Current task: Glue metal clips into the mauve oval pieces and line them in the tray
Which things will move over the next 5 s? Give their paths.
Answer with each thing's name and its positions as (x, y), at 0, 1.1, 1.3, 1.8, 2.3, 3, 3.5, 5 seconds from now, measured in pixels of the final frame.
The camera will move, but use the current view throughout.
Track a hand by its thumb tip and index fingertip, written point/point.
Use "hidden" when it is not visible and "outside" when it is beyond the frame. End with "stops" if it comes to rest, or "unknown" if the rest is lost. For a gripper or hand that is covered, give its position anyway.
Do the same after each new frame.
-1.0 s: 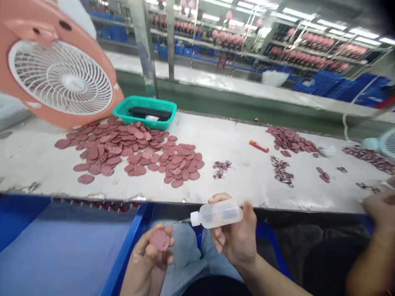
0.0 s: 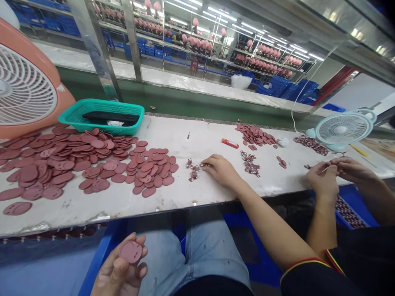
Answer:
mauve oval piece: hidden (150, 268) (150, 268) (148, 272) (147, 280) (145, 279) (143, 277) (124, 266)
small metal clip: hidden (154, 261) (153, 263) (151, 273) (153, 294) (150, 290) (146, 288) (126, 233)
right hand: (204, 167)/(201, 165) (160, 263)/(146, 265) (159, 266)/(143, 272) (159, 273)/(141, 287) (162, 290)/outside (158, 288)/(146, 290) (153, 289)/(138, 295) (132, 238)/(127, 231)

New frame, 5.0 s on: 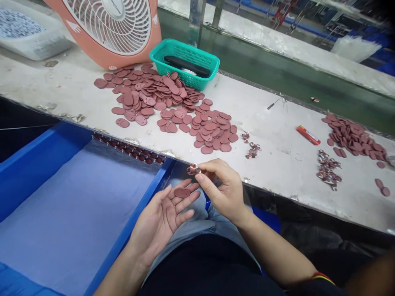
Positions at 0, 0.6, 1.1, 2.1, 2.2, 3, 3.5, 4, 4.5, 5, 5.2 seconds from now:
mauve oval piece: (181, 192) (203, 203) (214, 214) (222, 212) (224, 214) (227, 205) (222, 206) (213, 210) (212, 216) (209, 213) (209, 213)
small metal clip: (194, 170) (203, 174) (243, 159) (237, 163) (238, 163) (230, 155) (234, 161) (243, 191) (230, 205) (220, 211) (219, 213)
left hand: (176, 185)/(191, 180) (201, 197)/(203, 181) (210, 205)/(208, 181) (219, 218)/(227, 190) (223, 221)/(233, 197) (223, 213)/(241, 195) (232, 211)/(226, 195) (218, 212)/(215, 193) (210, 212)/(218, 210) (207, 204)/(214, 210) (208, 205)/(213, 210)
right hand: (198, 176)/(195, 169) (208, 182)/(203, 172) (248, 166)/(241, 157) (242, 172)/(237, 161) (243, 171)/(238, 162) (231, 161)/(230, 154) (232, 164)/(233, 157) (250, 195)/(238, 185) (233, 214)/(226, 205) (224, 216)/(220, 214) (223, 217)/(217, 217)

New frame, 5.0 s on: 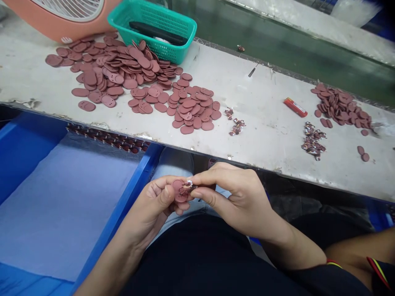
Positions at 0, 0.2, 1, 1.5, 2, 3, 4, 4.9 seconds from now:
mauve oval piece: (180, 191) (179, 191) (178, 193) (174, 189) (168, 187) (161, 189) (122, 160) hidden
small metal clip: (188, 187) (186, 189) (181, 197) (177, 194) (171, 191) (164, 192) (123, 161) hidden
left hand: (176, 182)/(187, 188) (176, 183)/(187, 188) (181, 189)/(187, 189) (178, 187)/(182, 185) (169, 185)/(175, 186) (148, 180)/(174, 183) (131, 157)/(130, 159) (136, 156)/(132, 156)
right hand: (193, 192)/(186, 189) (191, 193)/(183, 193) (186, 199)/(181, 196) (183, 196)/(177, 192) (176, 193)/(169, 191) (169, 195)/(157, 189) (160, 183)/(150, 180) (177, 178)/(168, 174)

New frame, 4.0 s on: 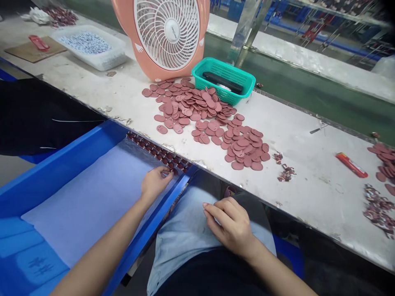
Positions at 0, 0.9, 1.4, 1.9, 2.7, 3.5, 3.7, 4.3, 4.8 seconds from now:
clear plastic glue bottle: (301, 136) (301, 136) (301, 136) (301, 136) (321, 133) outside (334, 267) outside outside
mauve oval piece: hidden hidden hidden hidden hidden outside (269, 258) (289, 249) (292, 236)
small metal clip: hidden hidden (304, 86) (301, 100) (304, 128) (307, 162) stops
right hand: (210, 212)/(204, 207) (224, 211)/(220, 205) (335, 88)/(336, 85) (294, 97)/(297, 94) (308, 139)/(304, 137) outside (325, 286)/(324, 247) outside/(389, 290) outside/(361, 264)

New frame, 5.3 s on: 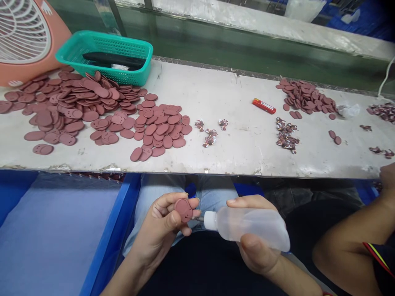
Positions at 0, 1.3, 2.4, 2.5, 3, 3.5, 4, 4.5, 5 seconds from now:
clear plastic glue bottle: (249, 225) (247, 227) (198, 90) stops
mauve oval piece: (183, 210) (179, 215) (140, 204) (143, 203) (157, 204) (165, 221) stops
small metal clip: hidden hidden (205, 142) (206, 141) (208, 172) (177, 214) (171, 219) (168, 222) (167, 228)
left hand: (182, 210)/(184, 196) (180, 215)/(181, 200) (138, 204)/(141, 189) (142, 204)/(145, 188) (154, 201)/(156, 191) (157, 215)/(174, 204) (159, 216)/(173, 208) (161, 215)/(172, 207) (164, 216)/(170, 208)
right hand: (243, 241)/(232, 204) (240, 237)/(232, 203) (213, 126)/(207, 123) (211, 141)/(205, 139) (214, 176)/(208, 174) (181, 224)/(172, 213) (174, 227)/(166, 222) (173, 227)/(164, 227) (172, 233)/(162, 229)

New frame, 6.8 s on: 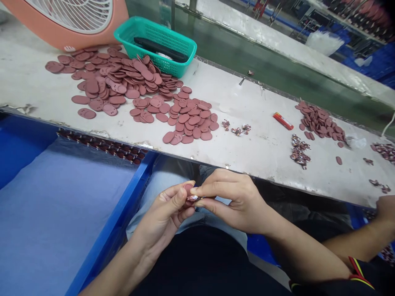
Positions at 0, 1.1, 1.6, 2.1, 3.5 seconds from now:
mauve oval piece: (189, 193) (168, 186) (145, 167) (116, 169) hidden
small metal clip: (193, 198) (171, 190) (135, 180) (111, 173) hidden
left hand: (192, 189)/(191, 184) (163, 183)/(173, 177) (144, 184)/(141, 183) (127, 165)/(125, 166) (146, 158)/(144, 155)
right hand: (198, 202)/(191, 199) (175, 192)/(167, 185) (146, 185)/(139, 174) (169, 189)/(159, 184) (187, 182)/(178, 177)

